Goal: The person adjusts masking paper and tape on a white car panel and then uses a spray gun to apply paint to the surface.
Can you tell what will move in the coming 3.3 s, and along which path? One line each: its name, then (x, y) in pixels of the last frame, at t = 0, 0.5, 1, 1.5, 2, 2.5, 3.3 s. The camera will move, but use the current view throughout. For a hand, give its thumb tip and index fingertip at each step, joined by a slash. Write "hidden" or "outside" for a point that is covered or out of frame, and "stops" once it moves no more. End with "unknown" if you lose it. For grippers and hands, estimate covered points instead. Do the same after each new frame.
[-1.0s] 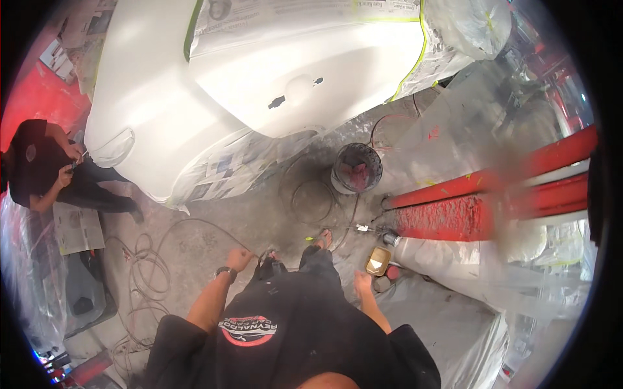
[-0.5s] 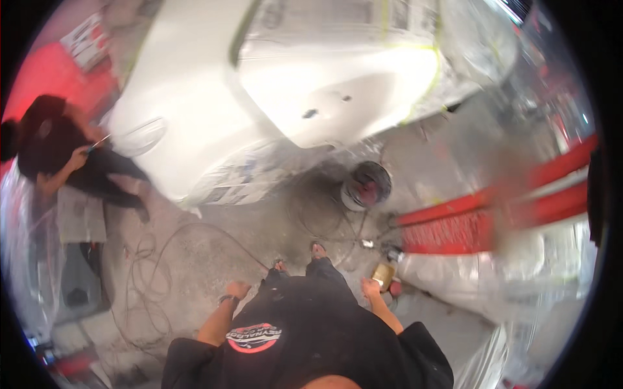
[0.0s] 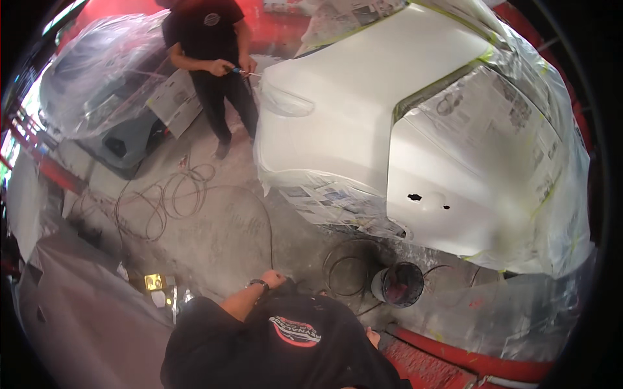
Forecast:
left hand: (284, 280)/(281, 280) (261, 291)/(258, 291) (235, 268)/(232, 269) (201, 276)/(201, 278) (189, 265)/(188, 264) (180, 220)/(182, 225) (176, 185)/(174, 187)
right hand: (368, 324)/(363, 332) (351, 293)/(350, 298) (324, 302)/(326, 311) (295, 247)/(301, 253) (259, 227)/(266, 234) (264, 207)/(268, 216) (201, 261)/(197, 265)

